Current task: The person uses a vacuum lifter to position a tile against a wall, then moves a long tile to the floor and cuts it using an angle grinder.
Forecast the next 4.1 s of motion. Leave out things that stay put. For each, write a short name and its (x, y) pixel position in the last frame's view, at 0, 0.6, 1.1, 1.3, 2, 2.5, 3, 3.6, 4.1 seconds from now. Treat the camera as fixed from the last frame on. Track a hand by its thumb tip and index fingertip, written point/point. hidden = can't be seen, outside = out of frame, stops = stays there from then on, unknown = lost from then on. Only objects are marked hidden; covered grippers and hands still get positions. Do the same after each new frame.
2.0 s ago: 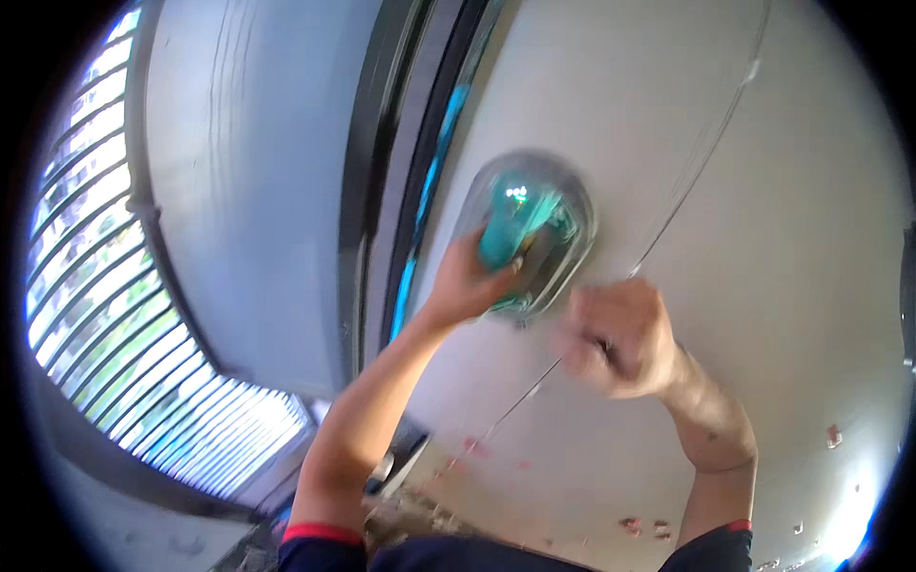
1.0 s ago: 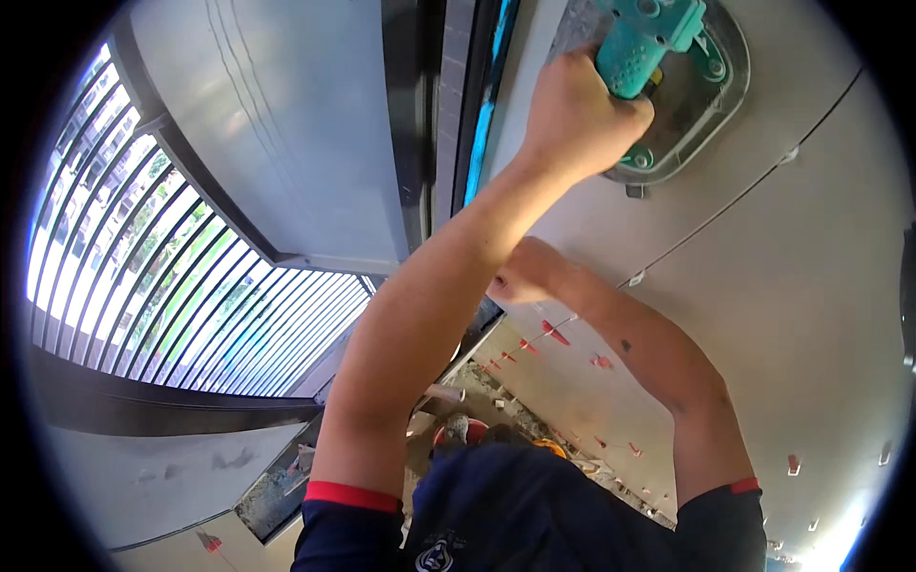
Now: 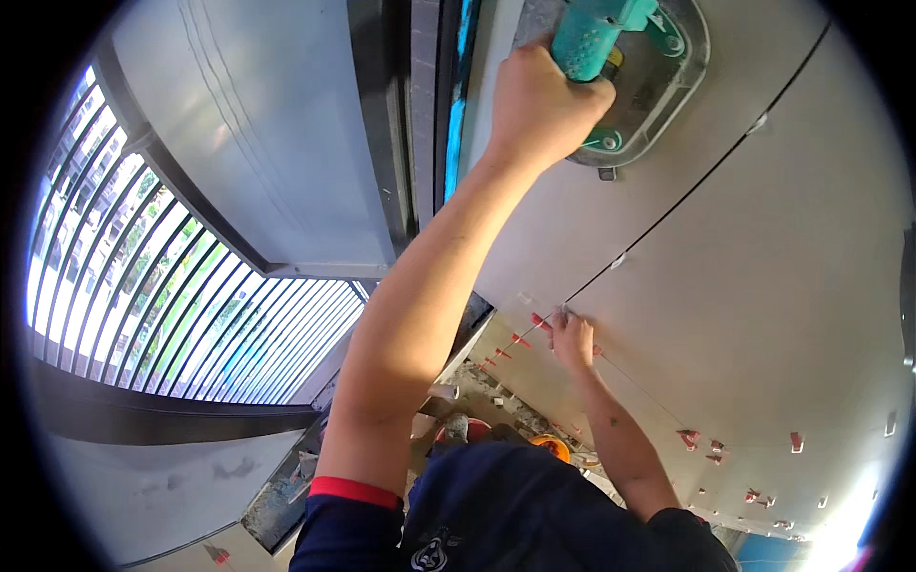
teal vacuum suction lifter: (608, 54) (606, 54) (603, 54) (611, 58) (605, 58) (607, 67) (598, 68) (604, 67) (585, 72)
long beige tile: (630, 64) (633, 61) (630, 58) (632, 48) (636, 39) (647, 19) (639, 27) (653, 2) outside
left hand: (592, 84)/(581, 84) (592, 87)/(584, 79) (587, 86)/(577, 86) (611, 91)/(594, 87) (601, 115)/(589, 95) (588, 110)/(586, 105) (597, 103)/(590, 96) (597, 105)/(589, 98) (583, 109)/(582, 105)
right hand: (554, 308)/(552, 326) (557, 309)/(564, 317) (672, 339)/(668, 346) (649, 323)/(650, 333) (780, 347)/(784, 341) (744, 327)/(743, 338) (616, 258)/(621, 267) (724, 148)/(738, 184) (721, 134)/(728, 157)

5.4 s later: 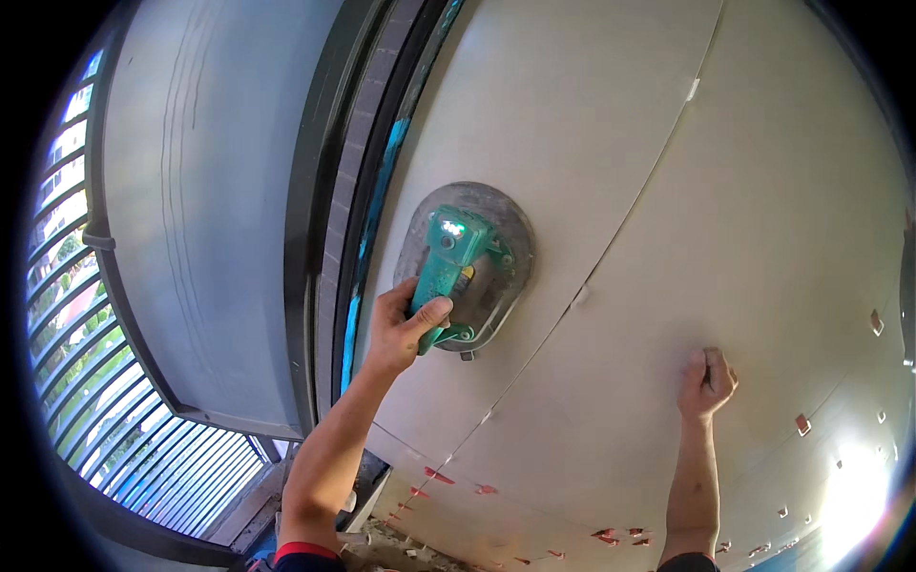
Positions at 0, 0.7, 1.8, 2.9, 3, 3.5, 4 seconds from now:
teal vacuum suction lifter: (461, 266) (461, 267) (464, 268) (474, 265) (470, 251) stops
long beige tile: (501, 193) (523, 166) (535, 121) (518, 176) (501, 183) (495, 238) (498, 225)
left hand: (451, 303)/(444, 299) (450, 302)/(446, 298) (463, 306)/(458, 302) (471, 302)/(462, 287) (461, 287)/(452, 280) (469, 283)/(459, 285) (470, 280)/(457, 279)
right hand: (703, 351)/(696, 364) (590, 253)/(624, 280) (568, 187)/(594, 214) (589, 250)/(610, 265) (541, 331)/(569, 339) (412, 437)/(420, 440) (482, 417)/(499, 427)

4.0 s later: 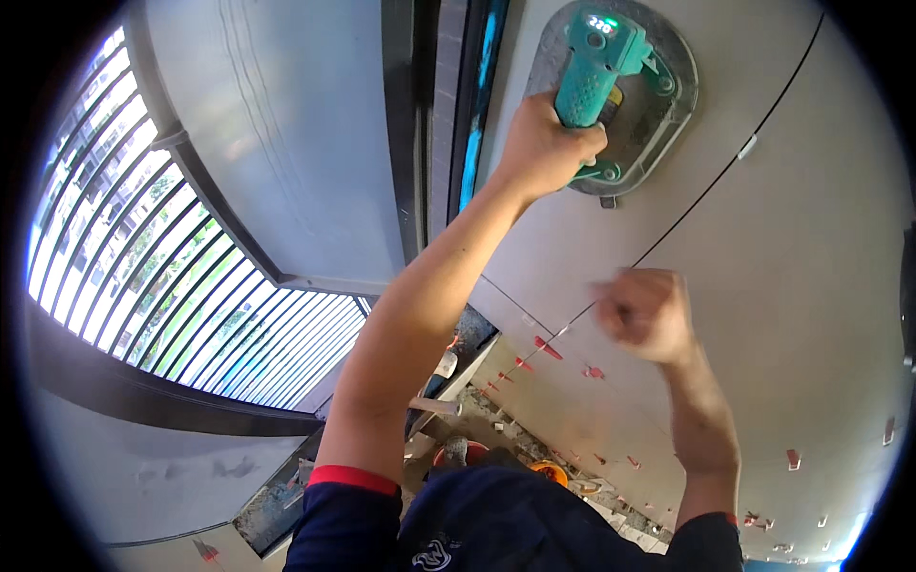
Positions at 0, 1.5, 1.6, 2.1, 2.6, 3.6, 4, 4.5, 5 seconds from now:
teal vacuum suction lifter: (608, 94) (583, 124) (571, 121) (580, 93) (569, 94) (569, 116) (566, 116) (584, 119) (579, 108)
long beige tile: (637, 71) (627, 62) (625, 45) (632, 2) (631, 11) outside outside outside outside
left hand: (604, 129)/(589, 128) (464, 276)/(457, 267) (469, 245)/(464, 233) (584, 127)/(570, 114) (571, 131)/(561, 122) (568, 155)/(558, 130) (565, 152)/(551, 124) (590, 136)/(567, 128) (581, 129)/(570, 137)
right hand: (602, 294)/(618, 309) (559, 142)/(578, 128) (557, 149)/(576, 134) (795, 180)/(795, 177) (811, 203)/(815, 207) (797, 226)/(803, 224) (791, 216)/(796, 219) (791, 220)/(796, 227) (785, 216)/(790, 222)

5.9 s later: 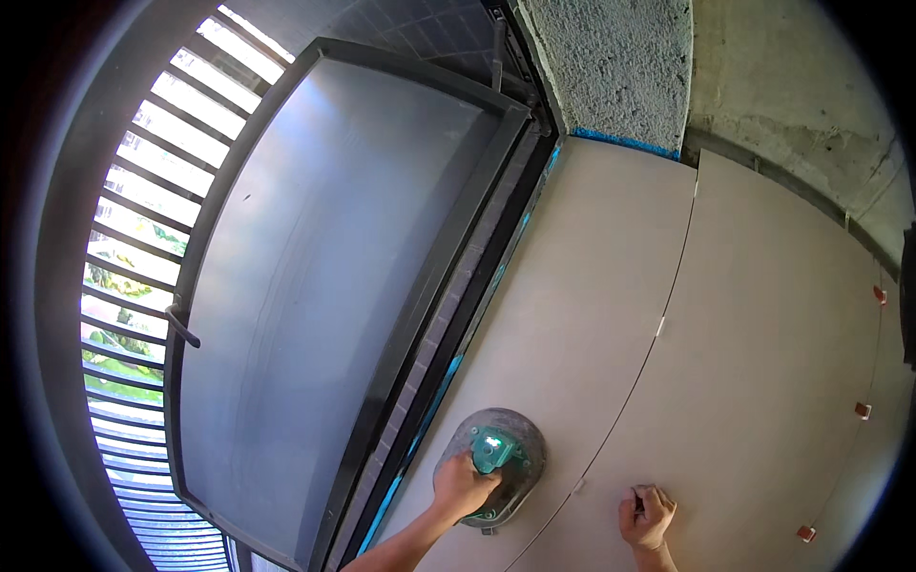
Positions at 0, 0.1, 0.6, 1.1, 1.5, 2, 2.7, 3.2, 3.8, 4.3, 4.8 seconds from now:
teal vacuum suction lifter: (491, 463) (492, 461) (490, 463) (487, 466) (486, 469) (486, 466) (481, 473) (470, 468) (463, 461) (463, 476) (477, 566)
long beige tile: (551, 360) (552, 358) (551, 358) (556, 355) (555, 347) (559, 335) (557, 328) (548, 336) (542, 373) (541, 440) (631, 490)
left hand: (494, 476)/(482, 468) (494, 476)/(482, 467) (493, 473)/(478, 465) (489, 479)/(481, 478) (487, 483)/(473, 473) (489, 485)/(476, 474) (483, 490)/(466, 483) (471, 480)/(468, 483) (466, 475)/(461, 478) (467, 484)/(466, 481) outside/(483, 570)
right hand: (629, 497)/(633, 496) (629, 497)/(634, 496) (631, 492)/(634, 494) (713, 192)/(715, 185) (683, 163)/(687, 162) (668, 166)/(679, 161) (669, 147)/(677, 159) (718, 204)/(711, 199) (636, 294)/(627, 293) (687, 295)/(662, 299) (767, 410)/(741, 402)

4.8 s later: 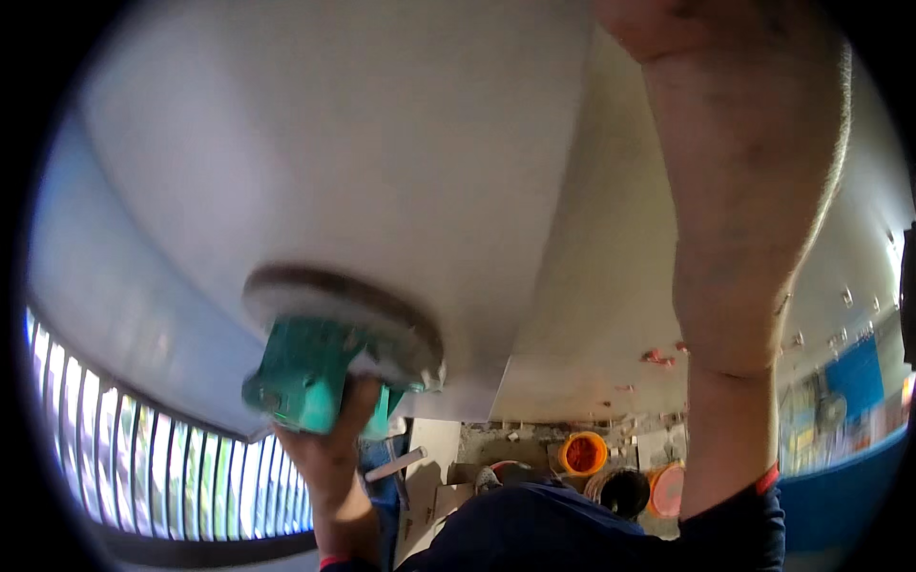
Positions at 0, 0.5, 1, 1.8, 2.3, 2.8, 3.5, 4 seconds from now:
teal vacuum suction lifter: (332, 360) (633, 396) (689, 431) (740, 512) (773, 494) (775, 476) (807, 450) (836, 418)
long beige tile: (343, 172) (794, 249) (808, 399) (816, 511) (842, 483) (820, 458) (817, 430) (841, 407)
left hand: (366, 387)/(342, 361) (642, 436)/(635, 412) (678, 466)/(688, 448) (722, 534)/(740, 516) (761, 513)/(769, 499) (771, 487)/(772, 480) (809, 464)/(805, 457) (837, 428)/(834, 424)

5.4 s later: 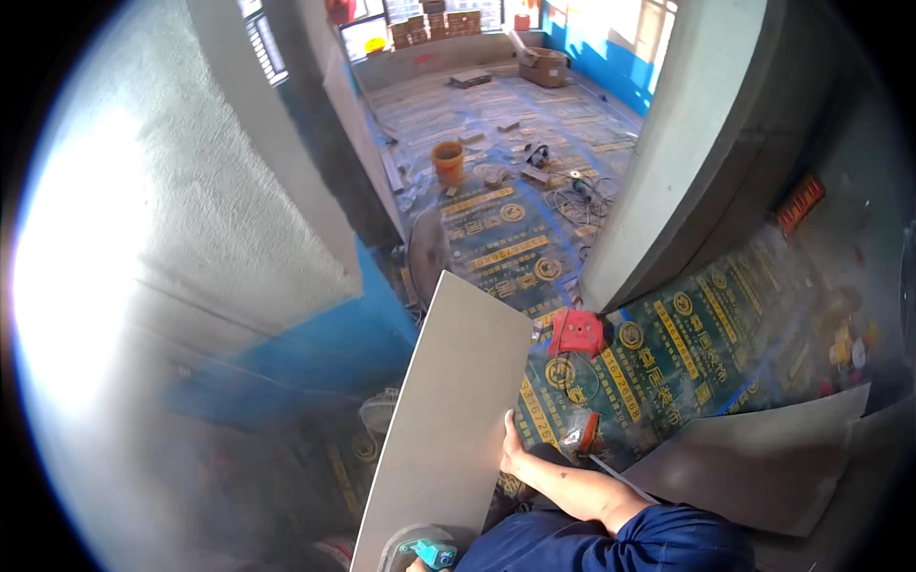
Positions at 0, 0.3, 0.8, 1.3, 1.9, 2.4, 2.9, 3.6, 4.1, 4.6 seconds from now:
teal vacuum suction lifter: (424, 552) (443, 472) (477, 342) (464, 246) (475, 152) (487, 154) (499, 172) (510, 181) stops
long beige tile: (447, 429) (467, 352) (480, 243) (462, 197) (482, 141) (503, 146) (518, 166) (531, 174) stops
left hand: (447, 541)/(440, 535) (479, 477)/(472, 475) (510, 346)/(504, 351) (491, 247)/(485, 253) (494, 156)/(492, 156) (503, 155)/(498, 158) (508, 175)/(504, 177) (516, 186)/(513, 185) stops
right hand: (511, 407)/(485, 420) (533, 333)/(509, 351) (523, 228)/(503, 241) (528, 193)/(526, 208) (579, 182)/(578, 189) (558, 163)/(559, 171) (569, 182)/(571, 188) (588, 208)/(598, 207) (595, 209)/(603, 207) (580, 197)/(587, 199)

